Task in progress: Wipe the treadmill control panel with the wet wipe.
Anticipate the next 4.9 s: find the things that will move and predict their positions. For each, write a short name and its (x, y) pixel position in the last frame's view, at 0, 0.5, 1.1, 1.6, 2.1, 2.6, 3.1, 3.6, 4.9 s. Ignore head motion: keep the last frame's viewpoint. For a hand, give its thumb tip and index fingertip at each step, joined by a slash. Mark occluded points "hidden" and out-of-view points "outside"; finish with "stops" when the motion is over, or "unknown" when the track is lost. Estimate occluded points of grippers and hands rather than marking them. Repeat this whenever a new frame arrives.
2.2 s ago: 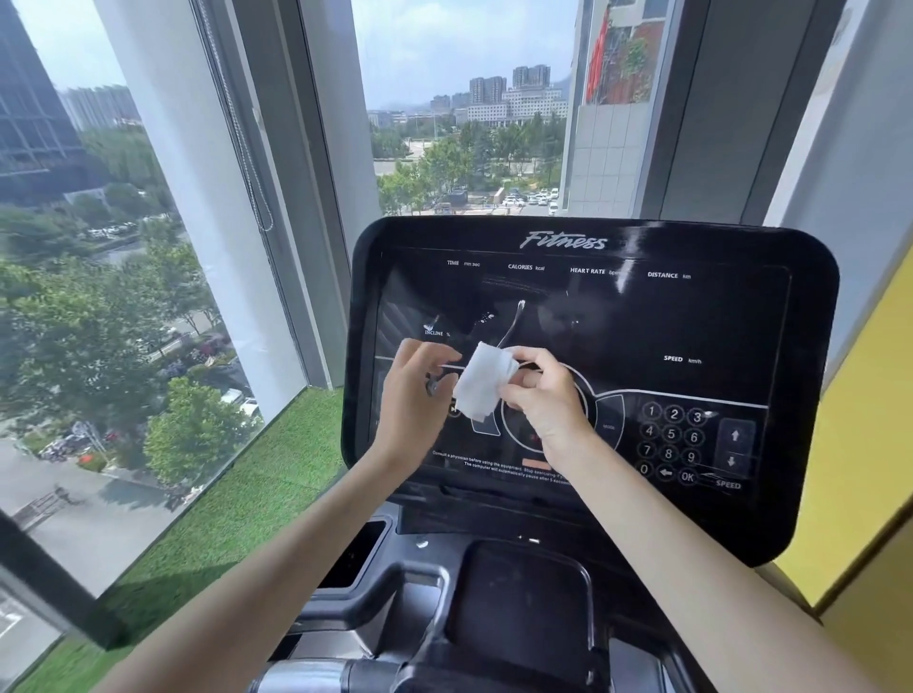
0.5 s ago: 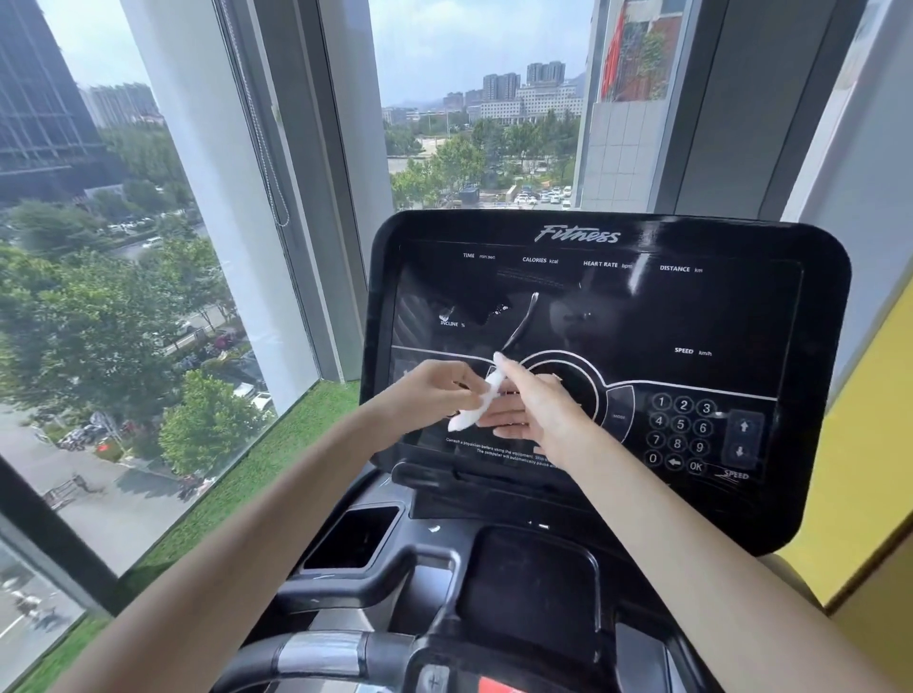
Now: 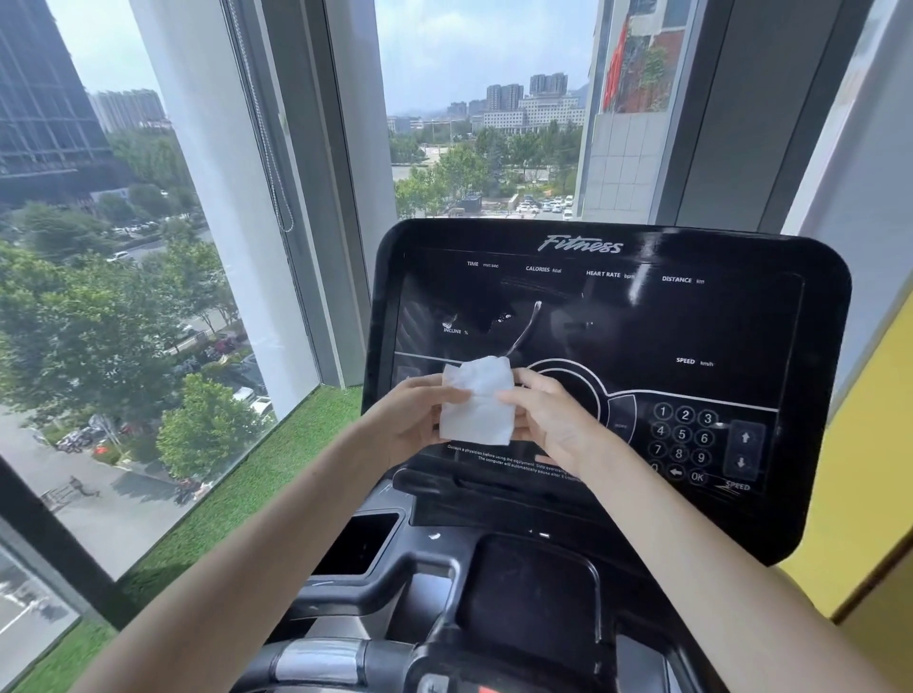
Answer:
white wet wipe: (478, 402) (463, 380) (475, 311) (411, 302) (448, 329) (449, 325) (467, 322) (502, 290) (514, 340)
left hand: (472, 396)/(480, 393) (470, 380)/(472, 384) (449, 347)/(460, 332) (404, 337)/(413, 312) (414, 367)/(441, 340) (425, 351)/(439, 330) (443, 363)/(463, 336) (516, 305)/(501, 300) (468, 346)/(513, 333)
right hand: (496, 398)/(481, 386) (482, 386)/(468, 372) (551, 376)/(545, 329) (546, 360)/(547, 330) (547, 361)/(546, 328) (547, 360)/(545, 326) (557, 364)/(543, 320) (606, 392)/(580, 335) (613, 375)/(592, 341)

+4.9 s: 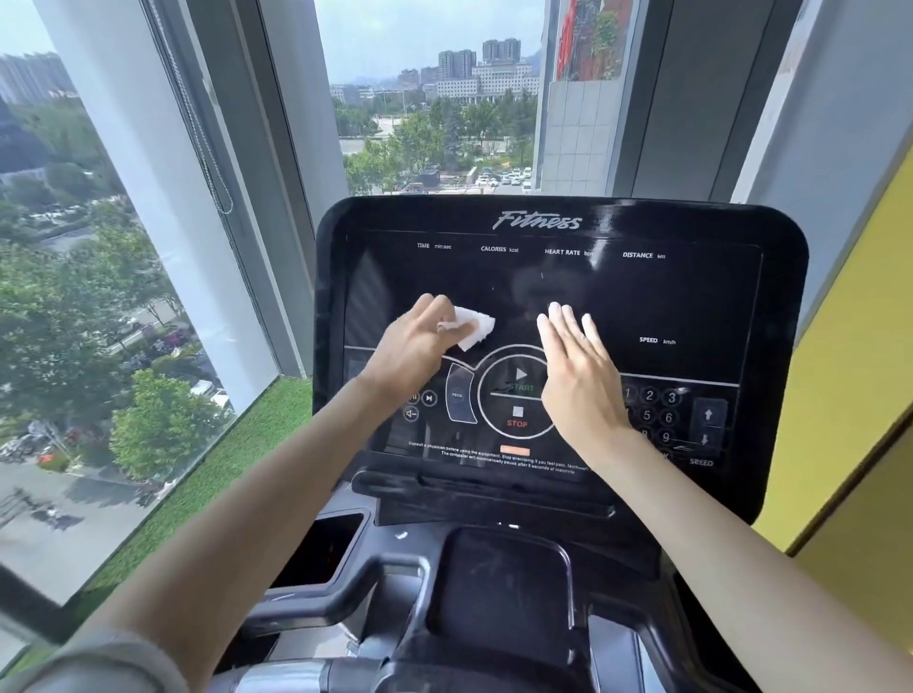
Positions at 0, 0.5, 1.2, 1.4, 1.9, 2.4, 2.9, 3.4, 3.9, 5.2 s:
white wet wipe: (472, 327) (435, 313) (536, 293) (447, 258) (466, 249) (394, 260) (484, 245) (686, 305) (651, 327) (604, 364)
left hand: (423, 337)/(470, 320) (415, 337)/(432, 317) (502, 352)/(524, 303) (436, 310)/(436, 260) (470, 266)/(460, 259) (389, 263)/(391, 250) (479, 250)/(466, 260) (691, 320)/(680, 327) (647, 342)/(664, 330) (576, 358)/(582, 341)
right hand: (576, 360)/(553, 324) (577, 362)/(554, 324) (611, 377)/(604, 307) (631, 384)/(623, 311) (634, 387)/(624, 314) (630, 378)/(624, 307) (627, 378)/(619, 305) (706, 387)/(706, 323) (749, 374)/(738, 349) (628, 363)/(631, 362)

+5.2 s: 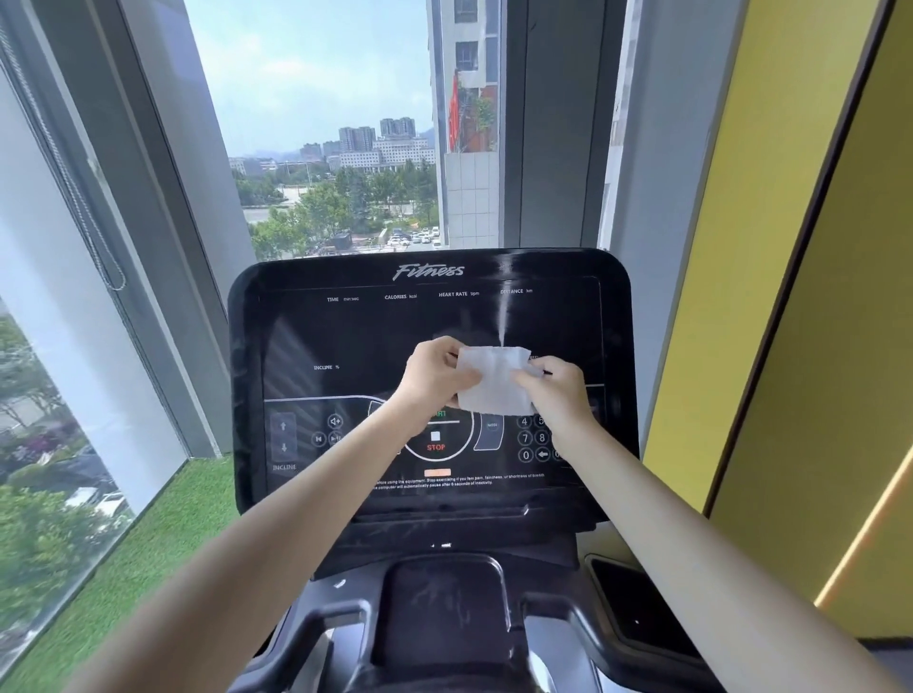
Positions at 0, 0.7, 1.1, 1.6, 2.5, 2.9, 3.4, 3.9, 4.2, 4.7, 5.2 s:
white wet wipe: (496, 380) (406, 371) (362, 370) (273, 309) (445, 314) (363, 296) (475, 326) (456, 321) (518, 320) (619, 335) (606, 280)
left hand: (474, 379)/(477, 364) (394, 380)/(406, 353) (368, 389)/(361, 368) (269, 355)/(271, 311) (448, 371)/(451, 330) (359, 333)/(360, 288) (476, 363)/(486, 360) (447, 366)/(456, 343) (515, 370)/(523, 344) (597, 385)/(623, 362) (564, 307)/(589, 286)
right hand: (515, 377)/(517, 376) (414, 361)/(430, 332) (366, 356)/(371, 337) (448, 376)/(438, 350) (553, 388)/(539, 357) (555, 389)/(542, 354) (563, 395)/(551, 360) (595, 402)/(589, 365) (635, 397)/(649, 344) (668, 412)/(687, 361) (684, 425)/(677, 384)

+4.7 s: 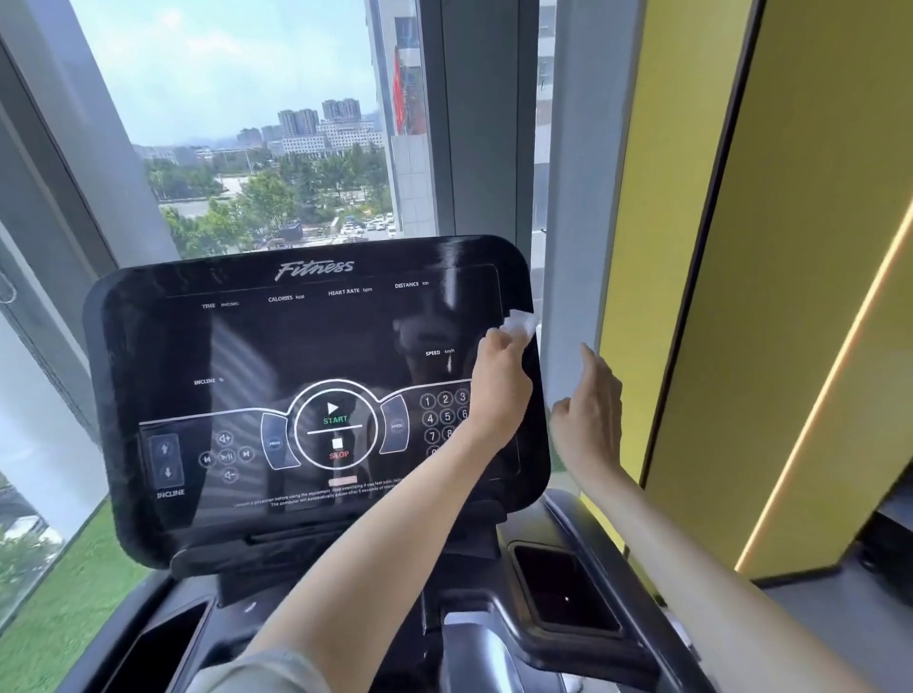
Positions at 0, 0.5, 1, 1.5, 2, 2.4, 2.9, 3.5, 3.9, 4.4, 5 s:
white wet wipe: (519, 324) (501, 268) (563, 398) (498, 429) (416, 510) (528, 493) (463, 493) (321, 522) (230, 533) (121, 512) (339, 516)
left hand: (500, 377)/(526, 350) (459, 299)/(486, 275) (521, 419)/(550, 401) (461, 425)/(498, 428) (384, 498)/(410, 495) (485, 480)/(507, 486) (425, 495)/(450, 490) (278, 518)/(310, 511) (175, 539)/(226, 519) (56, 546)/(109, 512) (297, 526)/(327, 509)
right hand: (568, 398)/(584, 346) (584, 411)/(577, 369) (590, 437)/(585, 404) (568, 483)/(546, 470) (536, 498)/(508, 493) (559, 494)/(539, 493) (531, 499)/(512, 486) (380, 533)/(361, 509) (303, 541)/(280, 525) (299, 547)/(278, 539) (401, 527)/(383, 515)

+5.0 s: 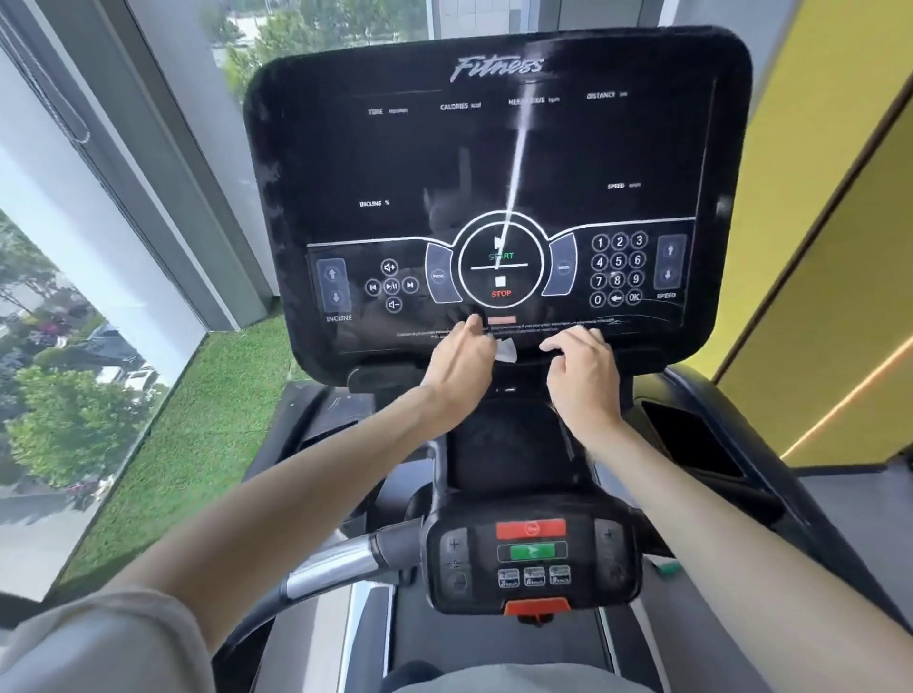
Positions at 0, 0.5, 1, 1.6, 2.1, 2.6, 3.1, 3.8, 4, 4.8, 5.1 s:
white wet wipe: (504, 350) (657, 333) (735, 412) (566, 427) (395, 451) (385, 421) (405, 419) (382, 429) (434, 410) (375, 462) (385, 449)
left hand: (467, 355)/(488, 344) (617, 334)/(632, 326) (706, 403)/(709, 405) (548, 419)/(576, 416) (381, 456)/(389, 443) (374, 456)/(396, 426) (374, 459)/(412, 429) (348, 459)/(387, 442) (397, 442)/(445, 414) (341, 480)/(371, 472) (346, 481)/(385, 464)
right hand: (570, 364)/(547, 353) (713, 355)/(689, 340) (778, 367)/(751, 352) (595, 404)/(581, 394) (450, 437)/(436, 440) (453, 454)/(449, 456) (450, 445)/(441, 439) (465, 440)/(446, 430) (481, 429)/(468, 426) (462, 441)/(440, 442) (464, 448)/(443, 450)

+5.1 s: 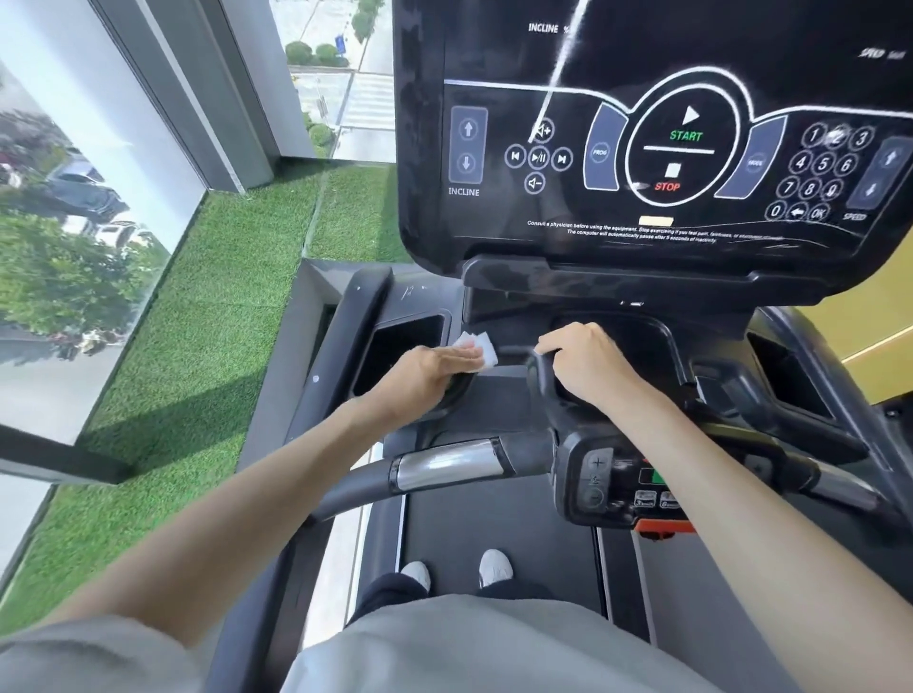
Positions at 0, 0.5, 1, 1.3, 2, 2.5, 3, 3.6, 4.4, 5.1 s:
white wet wipe: (478, 350) (453, 392) (457, 394) (459, 379) (395, 391) (394, 392) (394, 393) (442, 364) (443, 291) (415, 279)
left hand: (434, 379)/(477, 366) (405, 411)/(450, 403) (410, 413)/(453, 402) (412, 403)/(458, 391) (357, 416)/(399, 394) (356, 440)/(399, 400) (354, 418)/(389, 401) (409, 399)/(460, 368) (424, 319)/(448, 304) (386, 297)/(421, 284)
right hand: (579, 361)/(547, 359) (577, 350)/(544, 328) (582, 352)/(546, 336) (586, 356)/(547, 336) (487, 376)/(444, 367) (485, 382)/(437, 366) (488, 374)/(437, 359) (497, 360)/(479, 348) (456, 345)/(447, 334) (440, 344)/(436, 331)

